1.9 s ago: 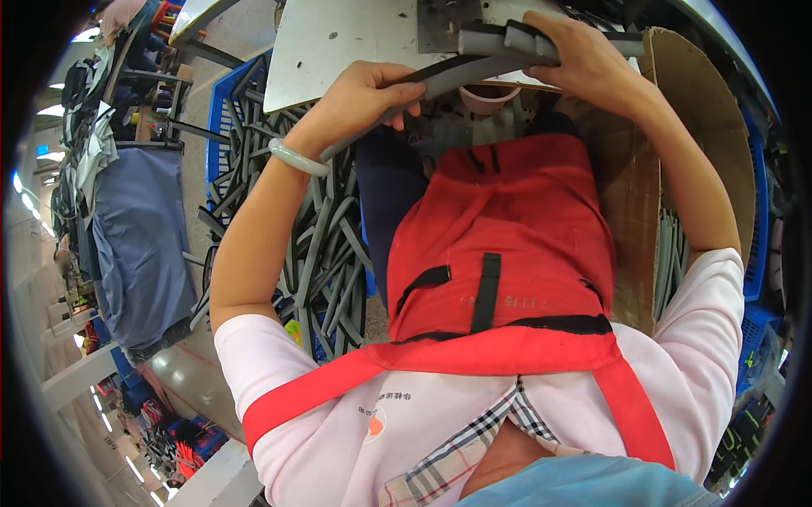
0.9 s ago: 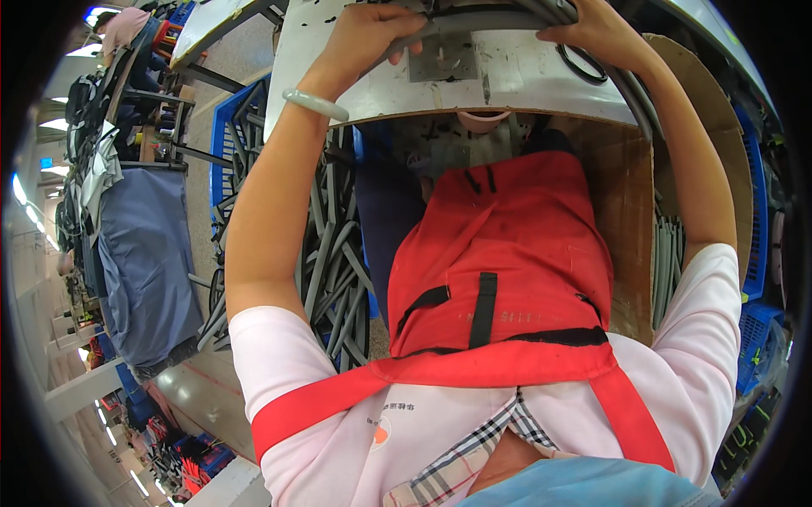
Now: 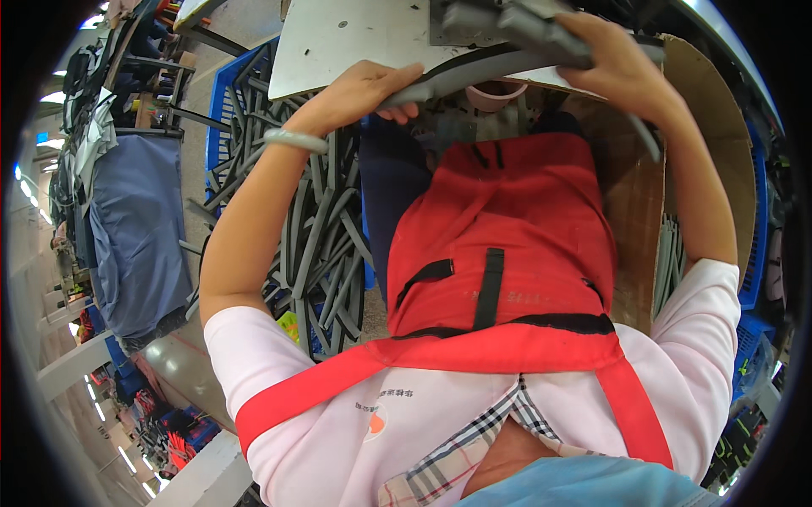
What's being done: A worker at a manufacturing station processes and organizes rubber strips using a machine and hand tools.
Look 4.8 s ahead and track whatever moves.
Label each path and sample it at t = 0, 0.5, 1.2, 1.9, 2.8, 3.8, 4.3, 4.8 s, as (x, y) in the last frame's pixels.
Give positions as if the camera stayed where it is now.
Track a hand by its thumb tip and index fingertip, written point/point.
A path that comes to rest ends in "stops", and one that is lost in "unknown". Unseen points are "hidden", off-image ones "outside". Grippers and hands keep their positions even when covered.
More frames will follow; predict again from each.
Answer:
long grey rubber strip chain: (457, 74) (491, 8) outside (443, 82) (492, 16) outside (345, 20) (371, 39)
bundle of grey rubber strips: (539, 35) (625, 39) (622, 34) (475, 156) (621, 49) (616, 51) (649, 135) (686, 246)
left hand: (419, 72)/(417, 93) (423, 4)/(416, 5) outside (477, 40)/(465, 38) (447, 15)/(436, 8) outside (352, 0)/(357, 2) (367, 33)/(364, 34)
right hand: (570, 66)/(553, 16) (603, 42)/(605, 23) (588, 16)/outside (477, 147)/(462, 132) (595, 34)/(596, 20) (585, 9)/outside (658, 50)/(650, 40) (718, 215)/(710, 210)

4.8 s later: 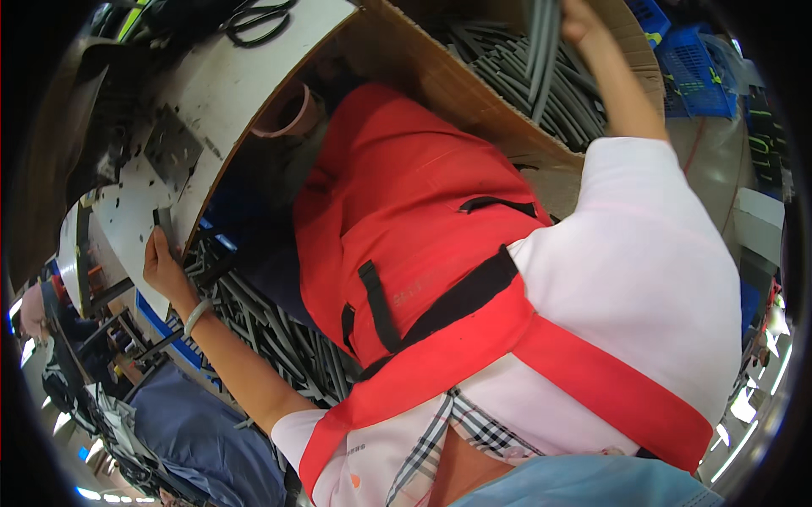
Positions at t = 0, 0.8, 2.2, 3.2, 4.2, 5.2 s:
long grey rubber strip chain: (164, 226) (173, 237) (178, 184) (127, 171) (158, 200) (150, 259)
bundle of grey rubber strips: (543, 44) (530, 79) hidden hidden hidden hidden
bundle of grey rubber strips: hidden hidden hidden (214, 14) (171, 113) (147, 83)
left hand: (155, 229)/(158, 225) (160, 239)/(169, 233) (166, 215)/(166, 201) (111, 184)/(124, 172) (150, 211)/(153, 198) (110, 199)/(125, 192)
right hand: outside (510, 54)/(501, 33) (210, 136)/(180, 131) (159, 100)/(149, 80) (182, 138)/(167, 104) (151, 126)/(135, 100)

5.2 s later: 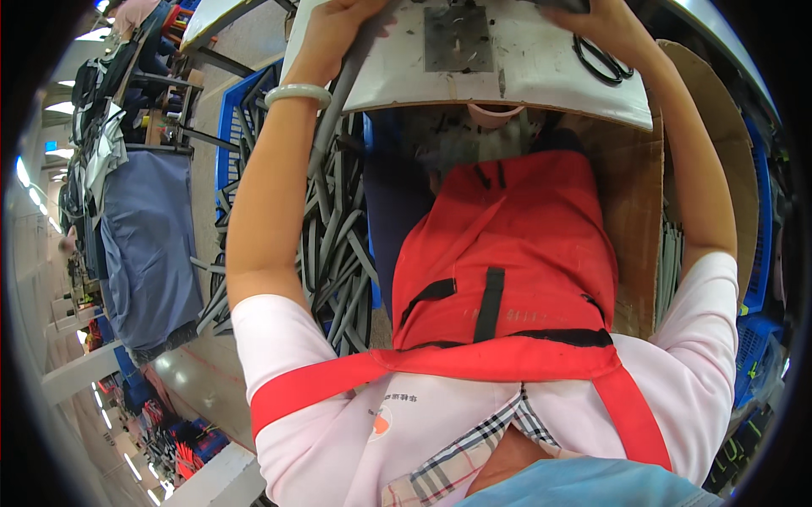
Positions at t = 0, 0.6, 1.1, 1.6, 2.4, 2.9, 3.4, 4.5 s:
long grey rubber strip chain: (349, 70) (431, 102) (459, 26) (457, 12) (462, 8) (427, 38) (396, 67) (429, 80)
bundle of grey rubber strips: (565, 5) (531, 60) (541, 12) (549, 1) (623, 55) (647, 78) (721, 159) (679, 257)
left hand: outside/(399, 8) (431, 104)/(427, 115) (430, 20)/(425, 18) (420, 3)/(419, 6) outside/(415, 8) outside/(372, 8) (396, 61)/(398, 65) (417, 77)/(414, 77)
right hand: (541, 27)/outside (533, 84)/(524, 37) (542, 42)/outside (533, 23)/outside (537, 18)/outside (561, 2)/outside (751, 129)/(744, 123) (648, 252)/(648, 241)

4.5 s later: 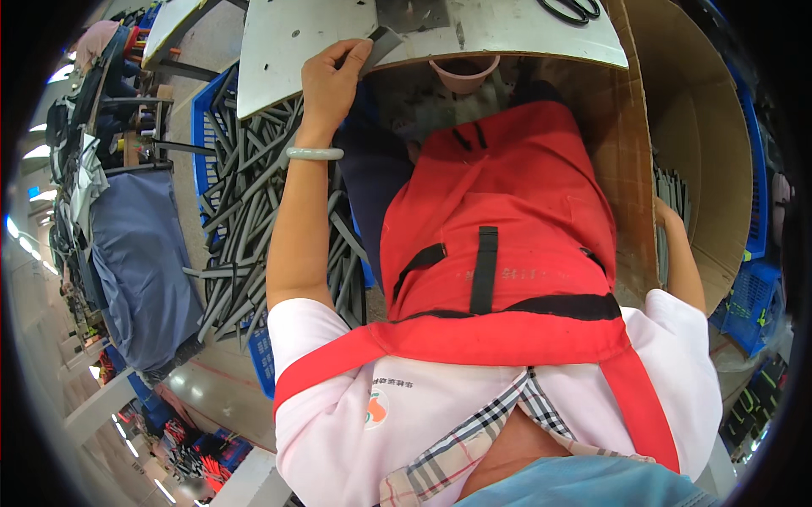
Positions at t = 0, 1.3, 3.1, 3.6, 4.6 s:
long grey rubber strip chain: (377, 48) (305, 219) (273, 281) (386, 184) outside
bundle of grey rubber strips: hidden (540, 165) (583, 105) (496, 84) outside
left hand: (363, 47)/(361, 49) (484, 192)/(480, 189) (70, 187)/(78, 196) (373, 92)/(377, 88) outside
right hand: (637, 194)/(635, 183) (549, 174)/(530, 145) (627, 130)/(614, 96) (514, 98)/(497, 66) outside

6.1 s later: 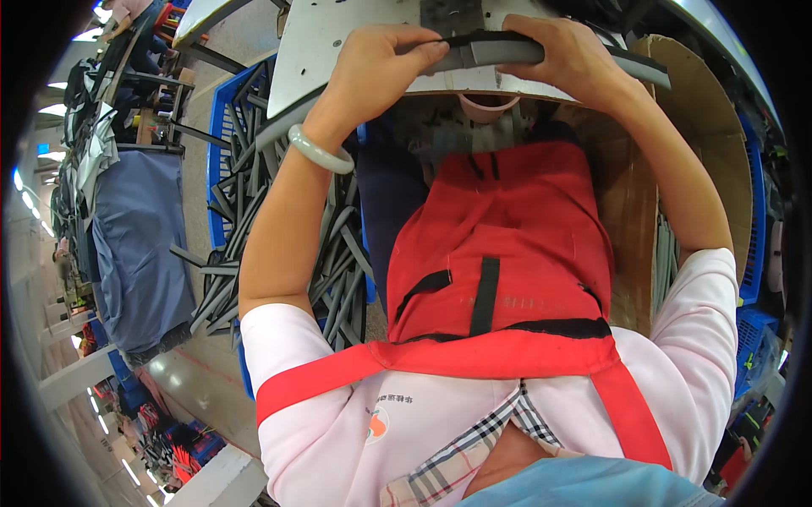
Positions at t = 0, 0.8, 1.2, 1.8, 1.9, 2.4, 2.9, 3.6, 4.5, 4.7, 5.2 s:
black scissors: (598, 52) (598, 52) (598, 52) (598, 52) (598, 52) (598, 52) (598, 52) (598, 52) (580, 44) (533, 70) (501, 111)
long grey rubber strip chain: (450, 56) (433, 12) (359, 44) (442, 84) (437, 58) (438, 17) (437, 6) (335, 55) (394, 76) (415, 67) (440, 74)
bundle of grey rubber strips: (527, 52) (503, 6) (521, 12) (521, 60) (517, 32) (513, 1) outside (704, 230) hidden hidden hidden
left hand: (442, 51)/(438, 48) outside/(427, 3) outside/(401, 10) (446, 68)/(447, 75) (442, 45)/(442, 47) (431, 8)/(434, 10) outside/(435, 4) (336, 46)/(339, 45) (403, 63)/(406, 59) (418, 55)/(418, 53) (446, 63)/(445, 62)
right hand: (509, 64)/(508, 28) (492, 23)/outside (506, 34)/(511, 4) (514, 77)/(503, 31) (516, 59)/(514, 11) (512, 29)/outside (507, 15)/outside (696, 228)/(702, 220) (597, 58)/(597, 48) (547, 99)/(541, 71) (493, 133)/(499, 109)

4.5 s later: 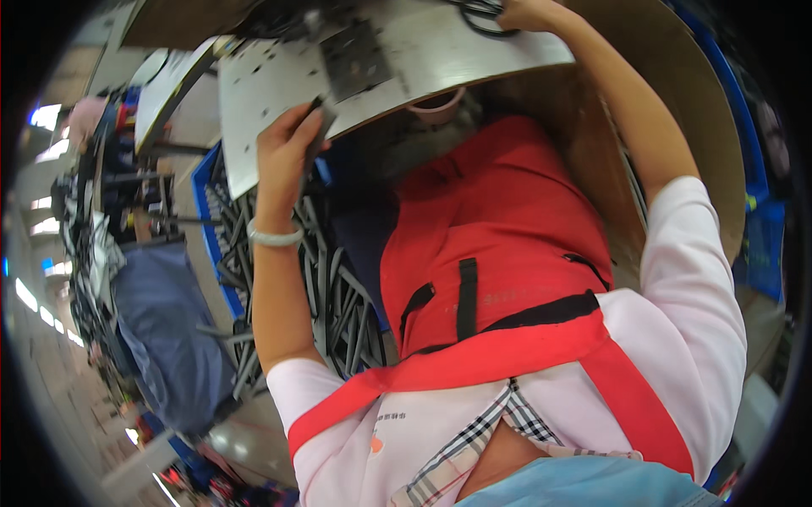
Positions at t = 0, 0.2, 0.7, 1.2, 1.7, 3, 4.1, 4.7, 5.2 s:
black scissors: (480, 15) (435, 66) (412, 123) (474, 18) (468, 11) stops
long grey rubber strip chain: (317, 127) (328, 113) (352, 110) (322, 68) (403, 100) (330, 68) (325, 45) (313, 64) (300, 130)
short grey rubber strip: hidden hidden hidden hidden hidden (378, 37) (360, 24) (407, 47) (451, 75)
left hand: (317, 113)/(323, 106) (324, 103)/(327, 98) (350, 99)/(353, 96) (316, 59)/(312, 56) (399, 85)/(395, 78) (331, 61)/(331, 58) (315, 41)/(321, 46) (312, 40)/(320, 44) (291, 91)/(294, 86)
right hand: (504, 21)/(502, 10) (465, 86)/(450, 61) (420, 143)/(422, 115) (478, 21)/(475, 3) (389, 172)/(366, 165) (388, 49)/(390, 30) (374, 29)/(370, 9) (373, 29)/(366, 2) (411, 95)/(389, 76)

